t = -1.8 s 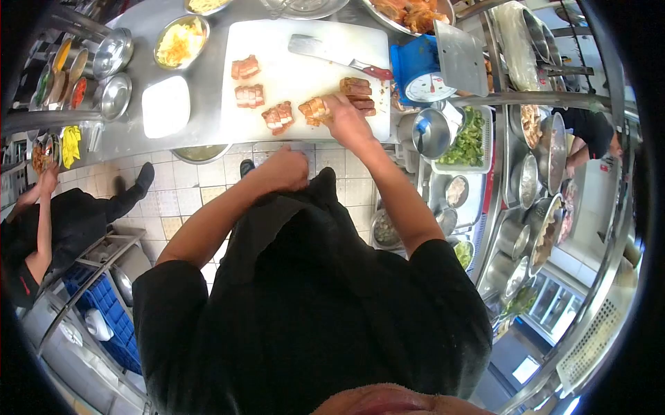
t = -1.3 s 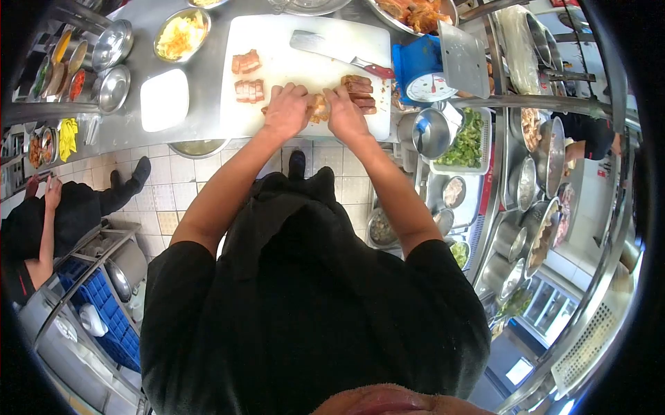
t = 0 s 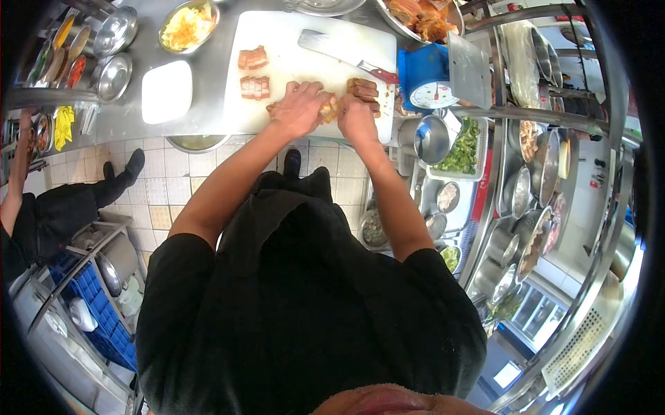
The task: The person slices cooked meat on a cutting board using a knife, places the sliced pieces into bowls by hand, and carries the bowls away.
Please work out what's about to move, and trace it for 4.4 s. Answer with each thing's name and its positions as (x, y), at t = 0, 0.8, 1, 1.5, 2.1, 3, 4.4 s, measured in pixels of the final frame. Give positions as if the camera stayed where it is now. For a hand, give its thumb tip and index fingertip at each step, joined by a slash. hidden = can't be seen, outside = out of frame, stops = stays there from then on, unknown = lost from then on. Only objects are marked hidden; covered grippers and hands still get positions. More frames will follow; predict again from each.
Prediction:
bunch of sliced pork belly: (326, 108) (326, 104) (326, 104) (325, 106) (324, 106) (285, 110) (285, 109)
left hand: (320, 115)/(325, 100) (320, 119)/(320, 117) (320, 120)/(319, 117) (320, 117)/(322, 102) (312, 111)/(313, 101) (279, 124)/(277, 98) (277, 127)/(269, 95)
right hand: (344, 110)/(343, 106) (335, 120)/(334, 117) (336, 120)/(333, 118) (333, 116)/(334, 97) (331, 114)/(326, 94) (293, 122)/(292, 97) (295, 124)/(291, 89)

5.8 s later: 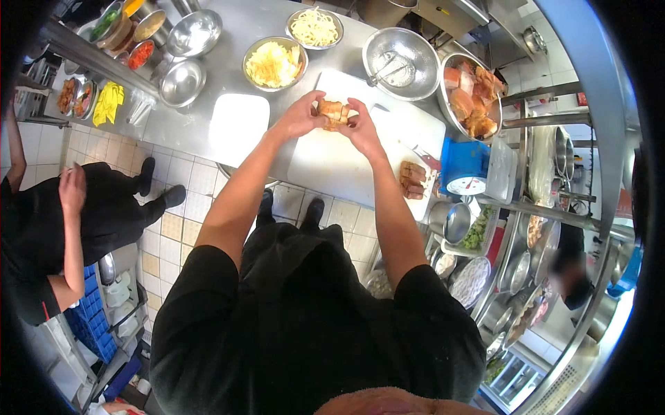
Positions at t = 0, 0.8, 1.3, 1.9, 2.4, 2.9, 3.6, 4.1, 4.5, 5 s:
left hand: (327, 123)/(325, 96) (321, 115)/(321, 100) (320, 116)/(320, 101) (323, 116)/(322, 105) (328, 118)/(330, 110) (332, 108)/(330, 106) (325, 104)/(329, 101) (328, 100)/(332, 102) (321, 96)/(329, 98) (226, 113)/(238, 112)
right hand: (336, 127)/(346, 102) (333, 117)/(345, 107) (313, 127)/(347, 107) (319, 117)/(344, 102) (324, 115)/(344, 103) (323, 116)/(346, 102) (320, 116)/(344, 97) (344, 109)/(348, 104) (338, 101)/(335, 97) (235, 102)/(239, 104)

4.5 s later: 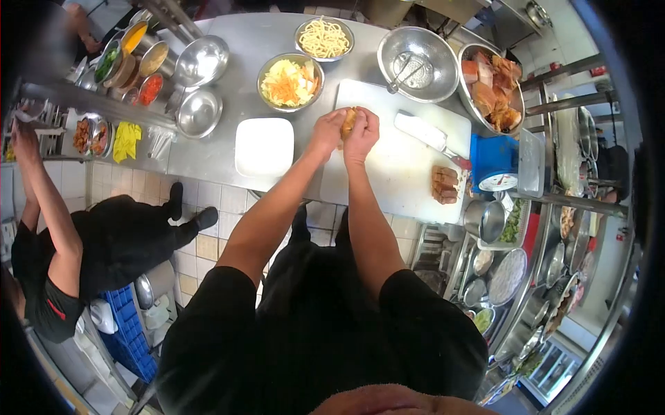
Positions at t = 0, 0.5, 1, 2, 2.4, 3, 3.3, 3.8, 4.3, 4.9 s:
steel bowl of chopped yellow vegetables: (290, 82) (290, 82) (290, 82) (290, 82) (290, 82) (290, 82) (290, 82) (290, 82) (278, 66) (261, 49)
bunch of sliced pork belly: (349, 120) hidden hidden (250, 156) stops
left hand: (343, 112)/(351, 112) (248, 140)/(261, 137) (253, 150)/(256, 152) (241, 167)/(237, 152) (232, 165)/(229, 160) (234, 162)/(235, 159) (236, 163)/(232, 162) (240, 169)/(238, 167) (239, 165)/(235, 163) (246, 166)/(245, 164)
right hand: (361, 114)/(357, 110) (256, 129)/(260, 130) (252, 136)/(259, 135) (334, 134)/(339, 127) (326, 147)/(330, 144) (258, 156)/(261, 155) (279, 142)/(282, 136) (297, 145)/(300, 139) (292, 93)/(290, 89) (302, 141)/(302, 129)

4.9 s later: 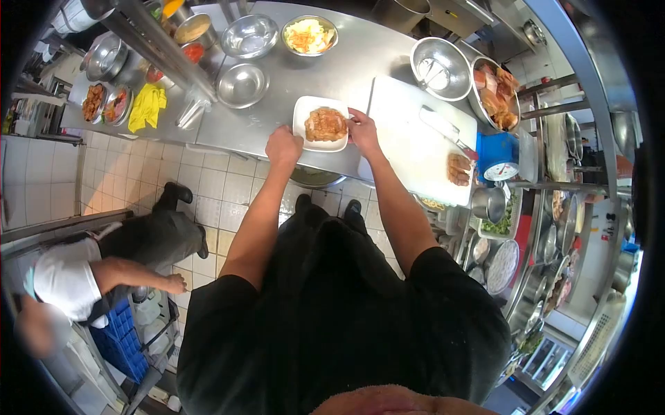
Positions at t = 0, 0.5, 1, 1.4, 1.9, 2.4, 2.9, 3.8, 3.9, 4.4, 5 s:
cleaver with red handle: (445, 128) (445, 128) (445, 128) (445, 128) (439, 126) (452, 132) (450, 169) (445, 183) (441, 175) (422, 170) (423, 176)
white square dish: (320, 123) (325, 123) (286, 122) (268, 126) (286, 120) stops
block of cooked pork belly: (458, 169) (458, 169) (458, 169) (458, 169) (458, 169) (457, 171) (419, 164) (422, 167) (418, 168) (427, 168) (427, 180)
left hand: (294, 137)/(291, 136) (297, 131)/(293, 122) (261, 135)/(257, 127) (251, 138)/(244, 136) (415, 182)/(417, 157) (457, 180)/(467, 160) (411, 163)/(409, 146) (422, 164)/(412, 165) (421, 163)/(413, 162) (423, 165)/(413, 161) (424, 174)/(414, 173)
right hand: (346, 120)/(345, 111) (356, 124)/(353, 118) (353, 131)/(352, 127) (371, 114)/(377, 113) (461, 148)/(457, 141) (472, 156)/(473, 151) (455, 205)/(455, 198) (442, 220)/(443, 212) (440, 214)/(439, 206) (429, 203)/(424, 200) (434, 206)/(422, 214)

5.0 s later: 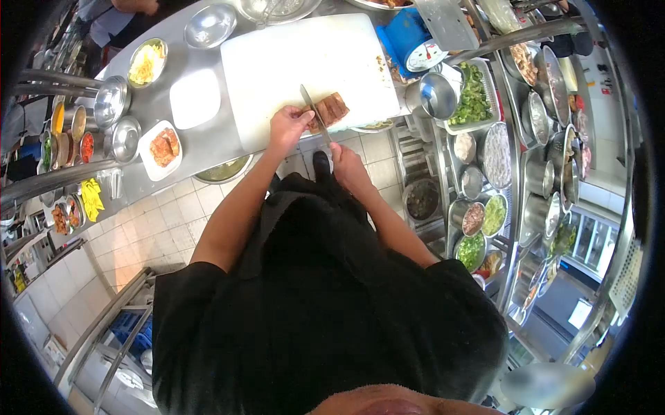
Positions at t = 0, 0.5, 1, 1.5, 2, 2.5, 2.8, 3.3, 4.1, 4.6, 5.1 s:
cleaver with red handle: (315, 112) (308, 93) (323, 108) (314, 119) (336, 83) (330, 100) (330, 99) (323, 94) (317, 97) (302, 81) (300, 108)
block of cooked pork belly: (328, 111) (329, 107) (326, 107) (311, 100) (317, 95) (314, 100) (311, 101) (310, 101) (310, 100) (314, 97) (339, 75)
left hand: (311, 111)/(304, 115) (311, 107)/(304, 109) (314, 110)/(302, 106) (301, 105)/(289, 100) (307, 101)/(301, 82) (321, 106)/(319, 93) (311, 111)/(313, 86) (316, 108)/(312, 89) (315, 111)/(306, 88) (316, 111)/(306, 92) (279, 123)/(261, 107)
right hand: (334, 142)/(334, 154) (325, 116)/(324, 131) (337, 142)/(335, 156) (329, 145)/(334, 159) (350, 114)/(343, 135) (345, 129)/(340, 147) (345, 128)/(339, 149) (339, 123)/(336, 139) (338, 128)/(335, 142) (320, 112)/(323, 124) (327, 137)/(323, 157)

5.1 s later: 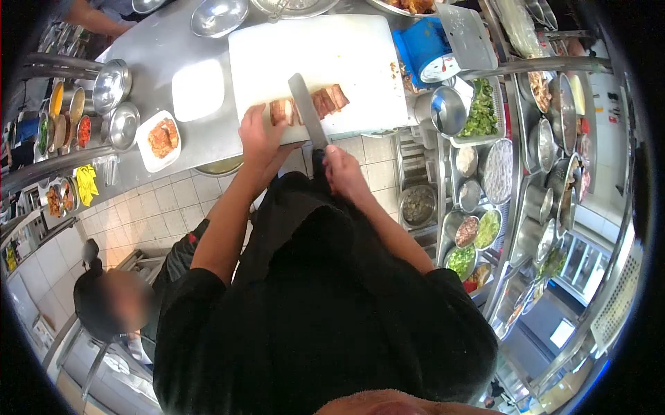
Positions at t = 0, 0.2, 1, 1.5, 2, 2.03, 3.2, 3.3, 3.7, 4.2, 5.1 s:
cleaver with red handle: (308, 111) (305, 114) (323, 99) (308, 102) (301, 98) (294, 93) (313, 87) (312, 94) (293, 82) (342, 73) (346, 92)
strip of cooked pork belly: (283, 112) (283, 112) (275, 116) (309, 104) (306, 103) (305, 103) (306, 100) (305, 102) (307, 99) (288, 87) (261, 92)
strip of cooked pork belly: hidden hidden hidden (337, 82) (337, 82) (337, 82) (337, 82) (337, 82) (337, 82) (337, 82) (316, 98)
left hand: (284, 124)/(267, 105) (287, 121)/(274, 100) (280, 127)/(267, 111) (312, 122)/(300, 105) (309, 117)/(301, 105) (309, 117)/(300, 105) (314, 113)/(303, 100) (316, 111)/(307, 97) (313, 109)/(307, 101) (308, 101)/(300, 91) (306, 93)/(304, 82)
right hand: (333, 145)/(327, 164) (326, 145)/(326, 160) (343, 125)/(341, 143) (340, 123)/(346, 135) (330, 119)/(337, 128) (326, 115)/(332, 124) (346, 108)/(354, 124) (345, 111)/(355, 125) (324, 107)/(331, 115) (378, 100)/(375, 124) (374, 121)/(369, 142)

